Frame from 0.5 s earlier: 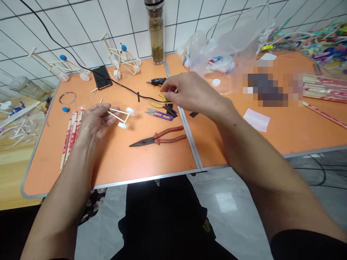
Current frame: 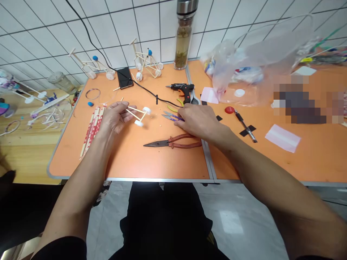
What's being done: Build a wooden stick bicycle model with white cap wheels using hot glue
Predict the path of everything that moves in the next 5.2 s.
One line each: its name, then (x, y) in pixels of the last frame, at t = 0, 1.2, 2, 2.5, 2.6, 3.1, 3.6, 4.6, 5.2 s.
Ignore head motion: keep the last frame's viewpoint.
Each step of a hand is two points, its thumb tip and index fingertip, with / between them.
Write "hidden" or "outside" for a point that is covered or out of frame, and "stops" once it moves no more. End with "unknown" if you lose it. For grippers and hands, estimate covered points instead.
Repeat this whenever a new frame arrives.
triangular stick frame with two white cap wheels: (138, 113) (140, 115) (141, 116) (142, 117) (143, 117) (142, 117) (142, 114) (144, 116) (147, 117)
purple thread snips: (176, 118) (166, 114) (163, 115) (163, 115) (163, 116) (169, 106) (164, 121) (165, 125) (166, 130)
left hand: (128, 103)/(127, 104) (131, 102)/(129, 104) (132, 104)/(130, 105) (132, 105)/(132, 105) (133, 105)/(133, 106) (133, 103)/(131, 105) (130, 103)/(129, 104) (133, 101)/(130, 105) (135, 105)/(133, 107)
right hand: (177, 119)/(181, 120) (166, 109)/(167, 123) (163, 116)/(163, 122) (160, 119)/(167, 122) (160, 119)/(166, 121) (166, 106)/(165, 115) (164, 124)/(167, 123) (165, 127)/(168, 130) (165, 114)/(162, 112)

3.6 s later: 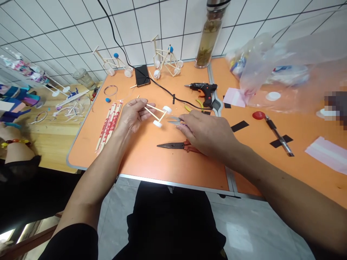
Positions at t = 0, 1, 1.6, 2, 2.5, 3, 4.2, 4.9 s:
triangular stick frame with two white cap wheels: (157, 113) (159, 115) (162, 116) (157, 114) (150, 113) (148, 111) (150, 106) (154, 107)
purple thread snips: (180, 121) (182, 126) (186, 131) stops
left hand: (147, 100)/(145, 102) (151, 98)/(146, 102) (152, 103)/(150, 105) (151, 102)/(148, 105) (147, 103)/(145, 105) (145, 98)/(143, 104) (138, 97)/(134, 97) (143, 96)/(137, 99)
right hand: (181, 125)/(183, 124) (181, 128)/(184, 131) (184, 114)/(180, 112) (155, 113)/(157, 109) (152, 115)/(150, 109) (153, 112)/(149, 108) (163, 108)/(164, 110) (156, 110)/(162, 112)

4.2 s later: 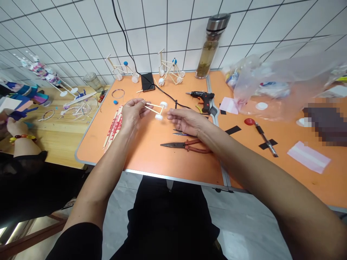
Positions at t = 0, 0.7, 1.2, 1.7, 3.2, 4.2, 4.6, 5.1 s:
triangular stick frame with two white cap wheels: (156, 109) (160, 110) (169, 108) (204, 101) (209, 102) (183, 106) (179, 107) (179, 106)
stick bicycle front frame with handlebar: (164, 69) (164, 69) (164, 69) (164, 69) hidden (146, 94) (146, 98) (148, 98)
left hand: (146, 100)/(142, 101) (151, 100)/(146, 102) (151, 94)/(148, 101) (173, 88)/(172, 88) unknown
right hand: (167, 111)/(169, 113) (162, 113)/(166, 114) (170, 110)/(178, 111) (205, 103)/(212, 103) (215, 102)/(216, 107) (183, 108)/(191, 109) (178, 109)/(185, 109) (178, 109)/(186, 108)

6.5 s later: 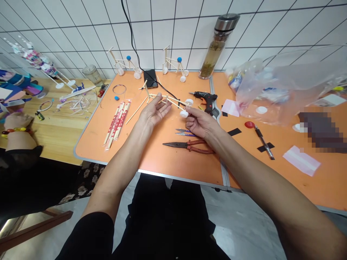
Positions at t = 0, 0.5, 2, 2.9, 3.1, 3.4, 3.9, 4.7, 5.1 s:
triangular stick frame with two white cap wheels: (181, 105) (176, 106) (175, 109) stops
right hand: (183, 109)/(187, 108) (179, 111)/(184, 109) (178, 118)/(179, 114) (180, 118)/(181, 116) (185, 109)/(181, 106) (181, 105)/(176, 103) (173, 106)/(172, 105) (176, 106)/(172, 102) (185, 104)/(178, 102)

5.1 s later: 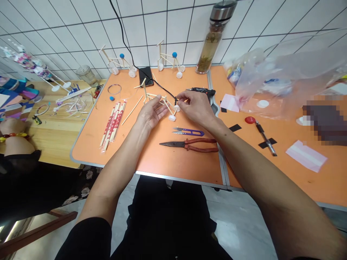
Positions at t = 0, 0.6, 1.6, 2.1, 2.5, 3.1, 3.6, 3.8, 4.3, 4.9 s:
left hand: (162, 90)/(161, 97) (161, 89)/(161, 99) (161, 89)/(161, 100) (162, 90)/(160, 100) (162, 91)/(160, 100) (162, 90)/(160, 100) (163, 96)/(161, 102) (162, 103)/(159, 106) (161, 111)/(161, 106) (166, 112)/(166, 98)
right hand: (181, 102)/(174, 99) (168, 108)/(167, 100) (171, 111)/(165, 102) (171, 110)/(165, 100) (170, 109)/(165, 100) (169, 108)/(165, 101) (171, 109)/(165, 103) stops

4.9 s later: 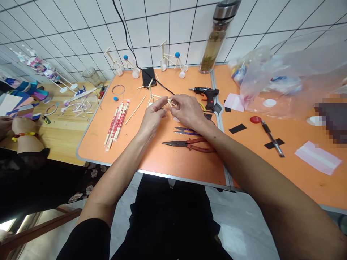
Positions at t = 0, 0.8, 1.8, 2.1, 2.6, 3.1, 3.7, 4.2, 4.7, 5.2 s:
stick bicycle front frame with handlebar: (153, 95) (152, 94) (153, 93) (153, 93) (151, 86) (149, 89) stops
left hand: (169, 111)/(169, 98) (167, 110)/(168, 98) (167, 109)/(170, 96) (165, 108)/(167, 97) (166, 100)/(170, 95) (166, 103)/(172, 99) (165, 102)/(171, 101) (164, 101)/(169, 101) stops
right hand: (175, 109)/(168, 104) (175, 108)/(168, 101) (174, 108)/(167, 102) (174, 107)/(168, 102) (173, 107)/(168, 103) (174, 107)/(168, 104) (173, 107)/(168, 103) (172, 105)/(169, 99) (185, 95)/(181, 90) (180, 101)/(175, 95)

